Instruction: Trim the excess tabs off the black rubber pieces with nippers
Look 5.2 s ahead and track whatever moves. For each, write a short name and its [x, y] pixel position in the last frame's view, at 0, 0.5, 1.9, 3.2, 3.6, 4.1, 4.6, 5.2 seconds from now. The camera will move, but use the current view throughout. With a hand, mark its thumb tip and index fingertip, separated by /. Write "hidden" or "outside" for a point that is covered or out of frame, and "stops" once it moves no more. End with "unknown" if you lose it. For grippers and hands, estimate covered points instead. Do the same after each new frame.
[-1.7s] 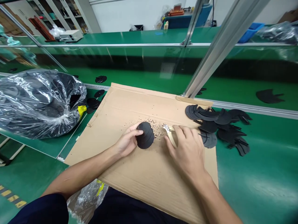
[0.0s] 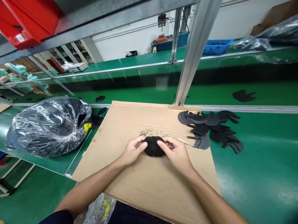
layered black rubber piece: [154, 146] [153, 144] [132, 98] stops
black rubber piece with tab: hidden hidden [170, 102] [162, 140] [158, 141] [149, 152] [147, 150] [145, 144]
oval black rubber piece: hidden hidden hidden [102, 113] [132, 121] [149, 149] [148, 146] [146, 143]
left hand: [147, 142]/[148, 144] [152, 146]/[155, 144] [175, 92]/[172, 91] [108, 108]/[105, 105] [129, 118]/[131, 112] [150, 146]/[154, 138] [149, 145]/[152, 140] [148, 145]/[151, 140]
right hand: [158, 138]/[158, 145] [161, 139]/[157, 140] [157, 147]/[157, 140] [163, 140]/[169, 146] [158, 141]/[162, 144] [150, 148]/[154, 151] [147, 148]/[153, 151] [155, 148]/[153, 142]

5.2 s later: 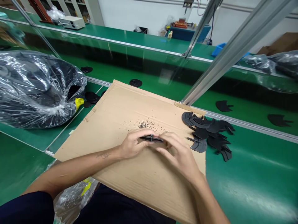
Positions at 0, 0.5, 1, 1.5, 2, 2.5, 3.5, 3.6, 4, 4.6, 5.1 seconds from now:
cream-handled nippers: [175, 139] [175, 139] [175, 139] [175, 139] [175, 139] [175, 139] [183, 127] [179, 128] [160, 143] [160, 143] [164, 137]
black rubber piece with tab: [152, 139] [153, 143] [152, 148] [150, 146] [151, 149] [150, 149] [143, 130] [142, 131] [142, 132] [142, 133] [143, 137]
oval black rubber piece: [151, 137] [152, 141] [151, 147] [149, 145] [150, 148] [149, 148] [142, 130] [141, 130] [141, 131] [141, 133] [143, 137]
left hand: [154, 141]/[158, 136] [153, 142]/[159, 139] [152, 146]/[159, 147] [155, 148]/[160, 144] [152, 144]/[156, 147] [153, 145]/[156, 146] [148, 123]/[148, 124] [148, 124]/[149, 124] [148, 126]/[151, 126] [149, 127]/[152, 127] [151, 130]/[155, 129]
right hand: [160, 145]/[157, 137] [159, 150]/[161, 136] [158, 150]/[155, 149] [159, 147]/[155, 146] [161, 146]/[156, 147] [161, 146]/[154, 145] [191, 128]/[176, 125] [190, 129]/[172, 124] [160, 146]/[156, 133] [159, 147]/[155, 134] [167, 139]/[162, 129]

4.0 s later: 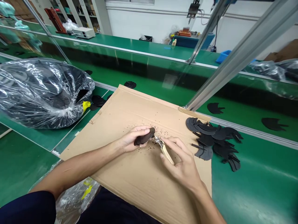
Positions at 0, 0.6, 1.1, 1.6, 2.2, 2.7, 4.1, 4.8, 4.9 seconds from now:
cream-handled nippers: [163, 148] [163, 148] [167, 142] [166, 143] [164, 143] [169, 142] [161, 145] [164, 143] [165, 142]
black rubber piece with tab: [145, 136] [145, 137] [148, 142] [150, 142] [150, 141] [153, 141] [154, 133] [150, 135] [151, 141]
oval black rubber piece: [144, 136] [145, 137] [147, 141] [149, 141] [149, 140] [152, 139] [154, 132] [150, 132] [151, 138]
left hand: [151, 130]/[154, 131] [152, 132]/[155, 132] [154, 135]/[158, 134] [154, 133]/[159, 132] [154, 133]/[159, 133] [153, 134]/[159, 132] [150, 133]/[151, 129] [147, 132]/[150, 128] [148, 136]/[154, 132]
right hand: [163, 152]/[159, 138] [162, 153]/[158, 139] [170, 144]/[165, 134] [169, 144]/[165, 134] [167, 145]/[163, 134] [169, 143]/[167, 132] [166, 145]/[160, 136] [169, 144]/[164, 135] [170, 143]/[166, 134]

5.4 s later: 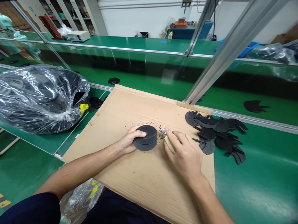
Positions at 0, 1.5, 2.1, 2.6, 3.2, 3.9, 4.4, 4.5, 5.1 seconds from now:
cream-handled nippers: [167, 139] [179, 142] stops
black rubber piece with tab: [145, 138] [154, 128] [142, 87] [138, 85] [134, 83] stops
oval black rubber piece: [145, 134] [154, 126] [143, 87] [138, 85] [134, 83] stops
black rubber piece with tab: [199, 100] [199, 100] [199, 100] [199, 100] [186, 91] [173, 138] [178, 135] [175, 135] [175, 136]
left hand: [147, 134]/[154, 126] [153, 124]/[154, 123] [148, 86]/[149, 87] [158, 88]/[159, 88] [186, 90]/[182, 88] [133, 177]/[144, 151] [119, 112]/[121, 113] [101, 102]/[105, 102] [96, 96]/[100, 96]
right hand: [168, 138]/[166, 128] [170, 139]/[166, 130] [169, 145]/[164, 138] [170, 145]/[163, 140] [168, 144]/[164, 139] [167, 135]/[166, 131] [172, 132]/[170, 131] [170, 134]/[168, 130] [170, 134]/[168, 128]

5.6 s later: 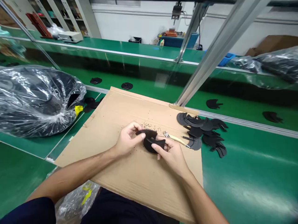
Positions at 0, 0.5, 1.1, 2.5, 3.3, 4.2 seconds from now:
cream-handled nippers: [174, 138] [174, 138] [174, 138] [174, 138] [174, 138] [167, 137]
black rubber piece with tab: [155, 145] [149, 147] [148, 145] [144, 148] [142, 155] [138, 133]
oval black rubber piece: [147, 134] [147, 140] [146, 144] [143, 146] [141, 153] [137, 133]
left hand: [147, 133]/[141, 132] [145, 142]/[148, 133] [147, 147]/[150, 140] [143, 149]/[154, 142] [147, 148]/[148, 149] [142, 128]/[143, 125]
right hand: [152, 142]/[152, 141] [147, 145]/[151, 152] [151, 145]/[147, 141] [148, 148]/[147, 151] [150, 151]/[147, 149] [167, 137]/[161, 133]

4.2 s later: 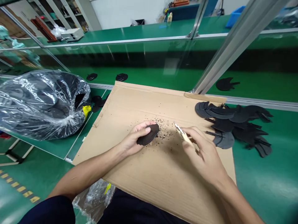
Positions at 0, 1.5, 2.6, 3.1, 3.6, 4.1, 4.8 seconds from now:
cream-handled nippers: [184, 136] [172, 145] [170, 146] [172, 145] [168, 156] [177, 138] [167, 143]
black rubber piece with tab: [148, 135] [148, 134] [147, 137] [150, 135] [146, 124] [144, 122] [153, 132]
oval black rubber piece: [148, 134] [147, 133] [147, 135] [149, 133] [145, 123] [143, 121] [152, 130]
left hand: [152, 128]/[153, 124] [152, 128]/[151, 123] [151, 129]/[150, 127] [151, 128]/[150, 125] [146, 123]/[146, 116] [144, 123]/[144, 111] [153, 131]/[155, 128]
right hand: [185, 138]/[176, 133] [172, 146]/[166, 136] [168, 149]/[163, 136] [169, 148]/[165, 134] [164, 162]/[162, 157] [173, 141]/[170, 135] [167, 145]/[164, 134]

